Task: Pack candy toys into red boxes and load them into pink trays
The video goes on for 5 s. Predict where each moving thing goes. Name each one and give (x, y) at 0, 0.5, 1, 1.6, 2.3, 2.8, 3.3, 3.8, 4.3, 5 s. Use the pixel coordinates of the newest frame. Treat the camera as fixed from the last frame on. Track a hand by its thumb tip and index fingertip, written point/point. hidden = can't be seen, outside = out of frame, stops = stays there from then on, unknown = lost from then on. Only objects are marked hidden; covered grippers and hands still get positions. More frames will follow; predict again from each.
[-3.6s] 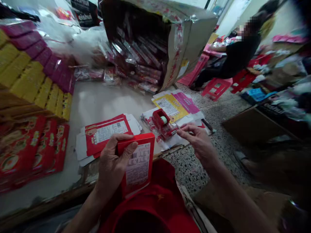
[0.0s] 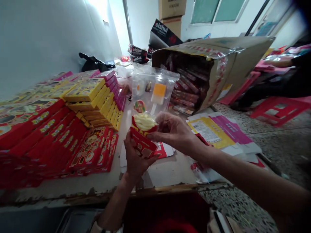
red candy box: (142, 146) (140, 150) (137, 155) (149, 157) (146, 161) (149, 164) (152, 163) (149, 161) (149, 156) (149, 160)
clear wrapped candy toy tray: (152, 100) (152, 123) (141, 139) (149, 145) hidden hidden hidden hidden hidden hidden
right hand: (146, 136)/(155, 131) (157, 118)/(156, 120) (156, 142)/(153, 125) (159, 151)/(162, 137) (162, 153)/(155, 146) (156, 156)/(152, 150) (162, 160)/(156, 149) (161, 155)/(153, 144) (161, 151)/(153, 142) (161, 153)/(154, 149)

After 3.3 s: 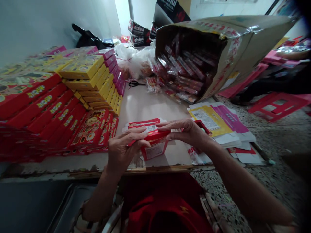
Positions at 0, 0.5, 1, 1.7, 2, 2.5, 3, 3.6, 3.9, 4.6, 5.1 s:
red candy box: (154, 141) (152, 140) (152, 136) (151, 140) (150, 141) (168, 175) (169, 181) (185, 188) (188, 190) (194, 191) (84, 129)
left hand: (149, 144)/(148, 137) (151, 140)/(146, 130) (143, 130)/(146, 126) (149, 141)/(148, 134) (151, 146)/(147, 143) (163, 149)/(158, 151) (172, 155)/(171, 154) (194, 161)/(188, 164) (196, 154)/(192, 164) (198, 211)/(188, 175) (77, 149)/(82, 134)
right hand: (164, 139)/(158, 129) (162, 135)/(156, 124) (162, 132)/(155, 122) (162, 133)/(156, 129) (166, 138)/(156, 135) (213, 142)/(210, 144) (218, 147)/(219, 150) (222, 161)/(224, 166) (213, 171)/(217, 176) (187, 175)/(192, 168) (167, 171)/(169, 172)

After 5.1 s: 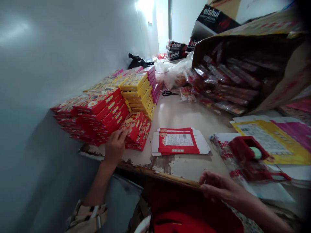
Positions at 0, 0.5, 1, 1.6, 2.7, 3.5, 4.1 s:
red candy box: (178, 140) (181, 140) (193, 145) (211, 168) (199, 156) (197, 180) (199, 170)
left hand: (124, 140)/(129, 130) (179, 150)/(177, 133) (192, 145)/(186, 142) (201, 168)/(195, 167) (189, 141)/(179, 138) (187, 149)/(184, 146) (191, 145)/(188, 148)
right hand: (202, 184)/(203, 188) (198, 160)/(197, 163) (198, 154)/(207, 147) (209, 175)/(203, 170) (204, 145)/(208, 133) (203, 150)/(200, 148) (206, 148)/(206, 153)

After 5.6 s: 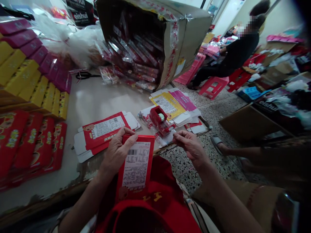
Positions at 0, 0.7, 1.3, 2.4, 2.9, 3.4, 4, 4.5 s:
red candy box: (136, 167) (148, 170) (90, 151) (91, 138) (77, 137) (105, 141) (111, 141) (107, 143)
clear wrapped candy toy tray: (109, 75) (109, 75) (109, 75) (110, 78) (131, 124) (155, 145) (143, 129) (126, 133)
left hand: (138, 134)/(134, 138) (159, 136)/(154, 138) (91, 158)/(76, 133) (106, 136)/(98, 117) (100, 147)/(72, 112) (106, 154)/(112, 118) (115, 154)/(116, 120) unknown
right hand: (172, 133)/(175, 137) (159, 138)/(163, 142) (130, 126)/(133, 123) (115, 88)/(109, 82) (127, 115)/(115, 93) (143, 134)/(135, 133) (149, 113)/(149, 109) (103, 125)/(105, 114)

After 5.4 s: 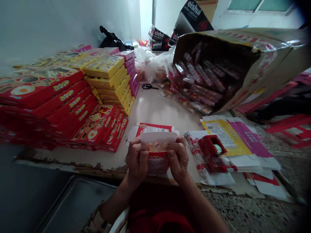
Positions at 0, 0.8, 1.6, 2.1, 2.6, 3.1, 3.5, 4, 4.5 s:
red candy box: (158, 155) (158, 161) (157, 162) (167, 184) (175, 196) (183, 201) (190, 202) (185, 202) (165, 194)
left hand: (145, 150)/(147, 150) (156, 158)/(151, 150) (152, 164)/(153, 152) (168, 159)/(162, 160) (178, 170)/(173, 172) (195, 175)/(191, 174) (207, 166)/(199, 175) (216, 196)/(203, 180) (156, 200)/(166, 185)
right hand: (170, 150)/(166, 151) (171, 158)/(163, 149) (172, 164)/(165, 155) (244, 160)/(242, 152) (235, 166)/(234, 168) (233, 177)/(234, 183) (235, 195)/(235, 200) (212, 183)/(218, 190) (200, 176)/(197, 177)

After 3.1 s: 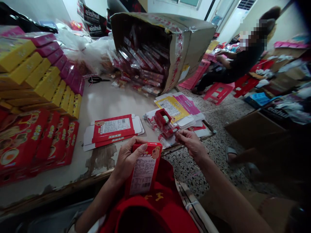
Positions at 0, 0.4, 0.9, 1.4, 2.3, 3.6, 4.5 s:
red candy box: (144, 170) (149, 168) (147, 170) (111, 172) (1, 134) stops
red candy box: (114, 127) (114, 127) (114, 127) (114, 127) (118, 127) (124, 151) (132, 165)
left hand: (146, 145)/(145, 147) (153, 134)/(154, 144) (162, 152)/(156, 147) (96, 180)/(101, 162) (121, 135)/(117, 120) (132, 145)/(129, 145) (110, 141)/(112, 137)
right hand: (174, 134)/(178, 138) (171, 145)/(173, 148) (161, 145)/(163, 147) (150, 144)/(152, 146) (132, 151)/(135, 154) (132, 153)/(127, 150) (130, 143)/(129, 131)

